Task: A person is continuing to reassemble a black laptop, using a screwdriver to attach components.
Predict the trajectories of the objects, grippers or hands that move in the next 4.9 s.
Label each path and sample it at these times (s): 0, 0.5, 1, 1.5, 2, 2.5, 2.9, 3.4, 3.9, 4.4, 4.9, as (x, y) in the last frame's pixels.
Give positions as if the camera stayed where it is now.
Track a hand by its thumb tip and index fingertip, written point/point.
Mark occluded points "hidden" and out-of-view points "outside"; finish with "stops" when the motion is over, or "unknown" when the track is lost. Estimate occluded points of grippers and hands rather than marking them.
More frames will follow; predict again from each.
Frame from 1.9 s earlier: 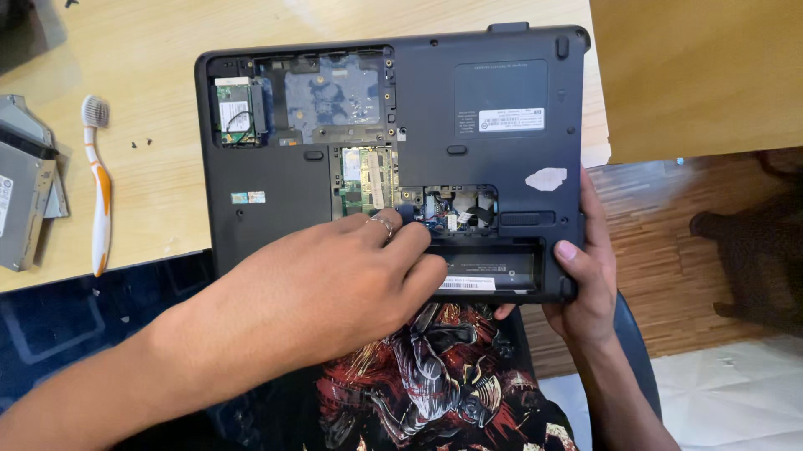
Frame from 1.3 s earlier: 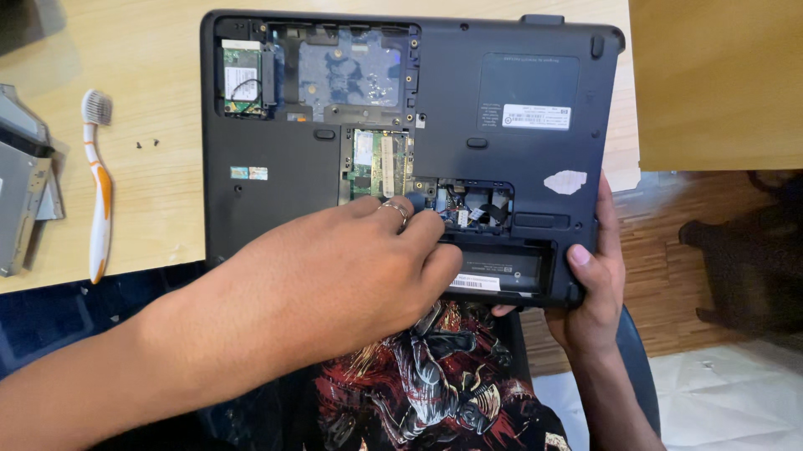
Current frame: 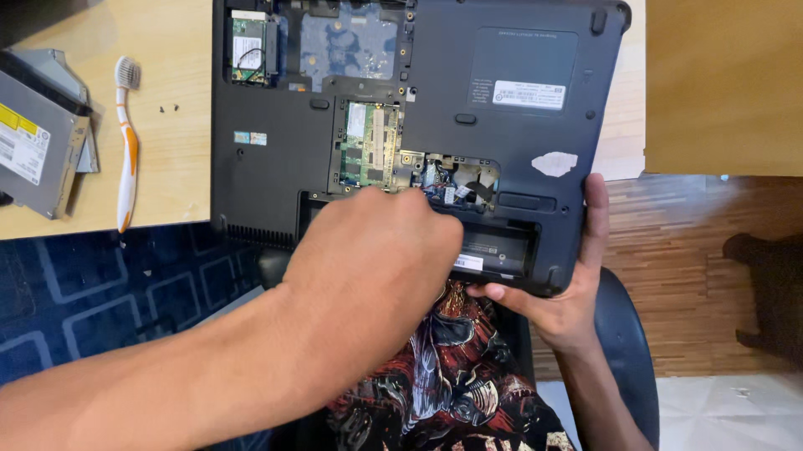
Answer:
left hand: (392, 263)/(408, 272) (437, 240)/(396, 246) (365, 294)/(451, 249) (425, 277)/(466, 248) (424, 278)/(475, 241) (398, 296)/(483, 252) (431, 271)/(507, 225) (411, 276)/(466, 275) (415, 268)/(473, 254) (383, 313)/(481, 275) (425, 251)/(461, 236)

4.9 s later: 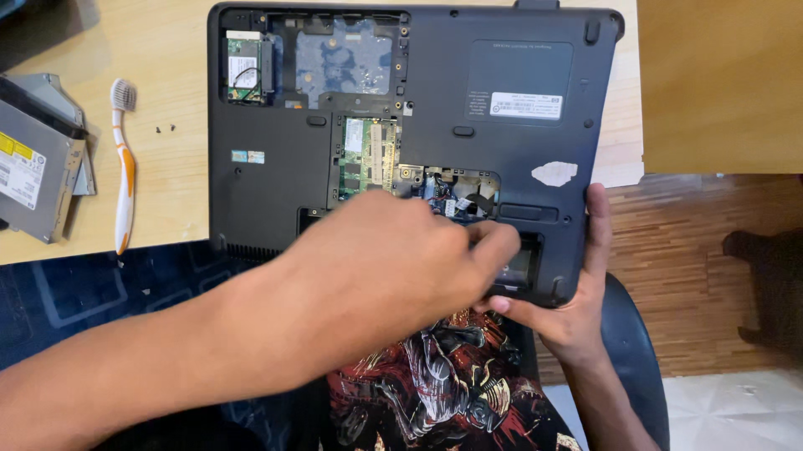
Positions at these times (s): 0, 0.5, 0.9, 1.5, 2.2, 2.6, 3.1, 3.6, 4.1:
black laptop: (408, 148) (405, 160) (380, 174) (233, 169) outside outside outside (346, 258) (339, 277)
red screwdriver: hidden (211, 283) (208, 316) outside outside outside outside outside (98, 351)
left hand: (428, 264)/(463, 248) (275, 299)/(208, 279) (219, 282)/(192, 282) (27, 243)/outside outside outside outside (101, 322)/(177, 273) (103, 326)/(163, 301)
right hand: (493, 304)/(600, 191) (539, 279)/(590, 218) (560, 264)/(553, 232) outside/(642, 68) outside outside outside (681, 339)/(557, 289) outside

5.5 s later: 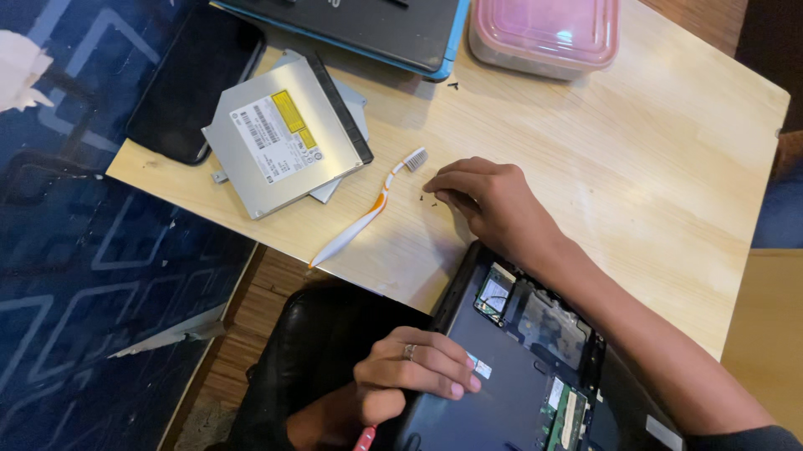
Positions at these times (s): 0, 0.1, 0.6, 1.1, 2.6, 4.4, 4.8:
black laptop: (546, 382) (541, 382) (536, 377) (540, 388) (741, 400) (677, 265) (700, 282)
red screwdriver: (365, 440) (364, 439) (363, 437) (359, 441) hidden (649, 430) (760, 400)
small black screw: (452, 207) (432, 203) stops
left hand: (424, 380)/(459, 393) (421, 375)/(458, 391) (418, 377)/(454, 390) (417, 375)/(454, 390) (628, 295)/(586, 248) (661, 377)/(631, 368) (774, 321)/(767, 318)
right hand: (438, 193)/(428, 190) (436, 189)/(420, 188) (434, 209)/(423, 184) (417, 198)/(408, 192) (783, 443)/(755, 381) (678, 378)/(797, 344) (675, 380)/(770, 331)

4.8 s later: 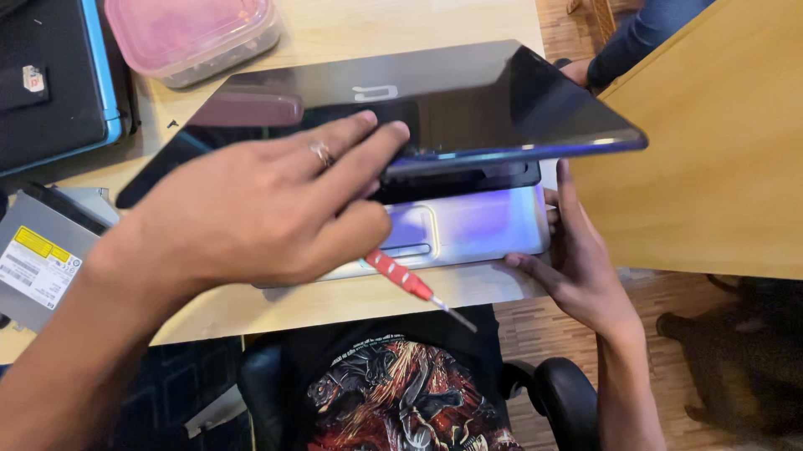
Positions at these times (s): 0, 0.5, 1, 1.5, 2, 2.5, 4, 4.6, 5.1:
black laptop: (395, 175) (383, 152) (389, 148) (383, 147) (388, 148) (385, 144) (387, 148) (428, 118) (449, 109)
red screwdriver: (401, 277) (430, 280) (450, 281) (466, 283) (464, 298) (467, 296) (616, 146) (541, 143) (568, 136)
right hand: (507, 258)/(563, 159) (507, 261)/(545, 169) (517, 260)/(549, 177) (513, 254)/(573, 173) (524, 246)/(578, 170) (530, 250)/(564, 175) (615, 161)/(605, 143) (564, 153)/(540, 125) (598, 150)/(571, 124)

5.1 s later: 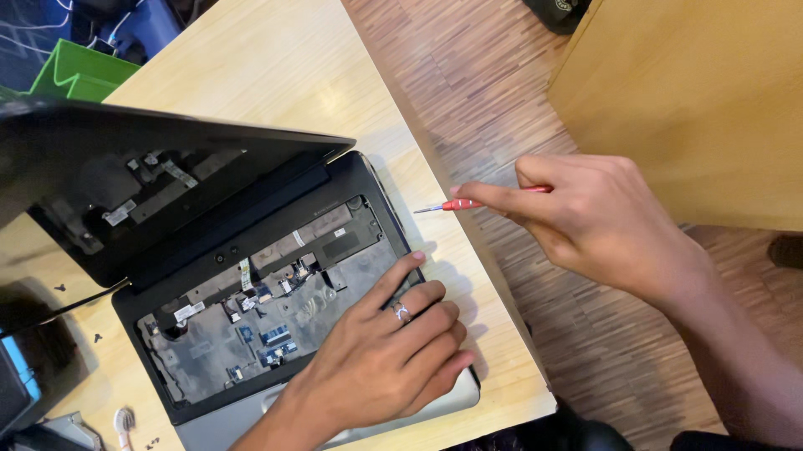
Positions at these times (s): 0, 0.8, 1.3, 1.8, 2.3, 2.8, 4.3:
black laptop: (266, 294) (286, 283) (298, 278) (303, 275) (300, 277) (289, 277) (261, 312)
red screwdriver: (467, 203) (449, 205) (453, 212) (454, 207) (447, 209) (439, 205) (423, 206)
left hand: (477, 350)/(449, 341) (484, 356)/(456, 339) (487, 375)/(476, 393) (493, 371)/(474, 389) (487, 367)/(477, 385) (493, 382)/(477, 392) (473, 416)/(466, 420)
right hand: (518, 197)/(458, 194) (492, 198)/(443, 194) (504, 204)/(447, 200) (524, 190)/(446, 193) (522, 195)/(445, 195) (517, 196)/(443, 196) (468, 208)/(436, 199)

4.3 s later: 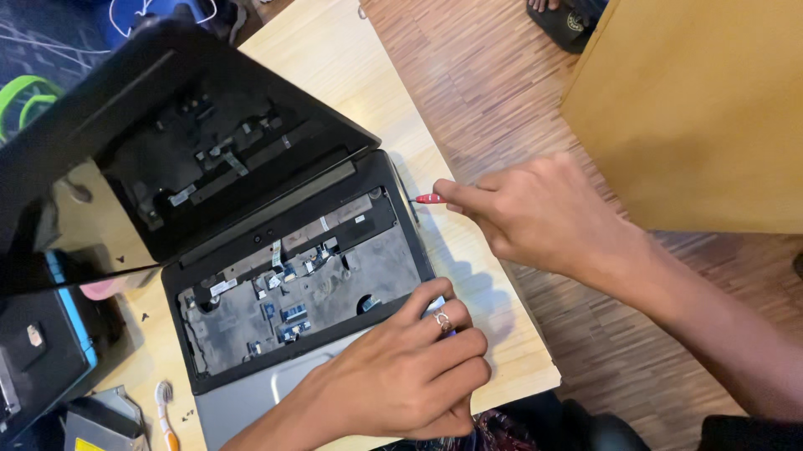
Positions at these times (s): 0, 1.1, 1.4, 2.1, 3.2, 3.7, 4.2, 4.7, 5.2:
black laptop: (291, 273) (287, 266) (286, 267) (291, 265) (332, 248) (331, 249) (329, 249) (331, 249) (343, 239)
red screwdriver: (433, 199) (431, 191) (429, 187) (450, 137) (433, 174) (443, 175) (441, 177) (431, 181) (423, 183)
left hand: (467, 375)/(461, 377) (475, 372)/(462, 364) (479, 378)/(464, 364) (482, 375)/(463, 365) (497, 348)/(486, 352) (496, 351)/(487, 354) (493, 349)/(484, 355) (495, 356)/(477, 361) (501, 350)/(481, 365)
right hand: (473, 202)/(445, 193) (467, 187)/(441, 182) (443, 190)/(436, 183) (510, 130)/(461, 130) (471, 170)/(447, 161) (478, 169)/(455, 162) (516, 173)/(461, 166) (488, 180)/(448, 169) (483, 185)/(472, 192)

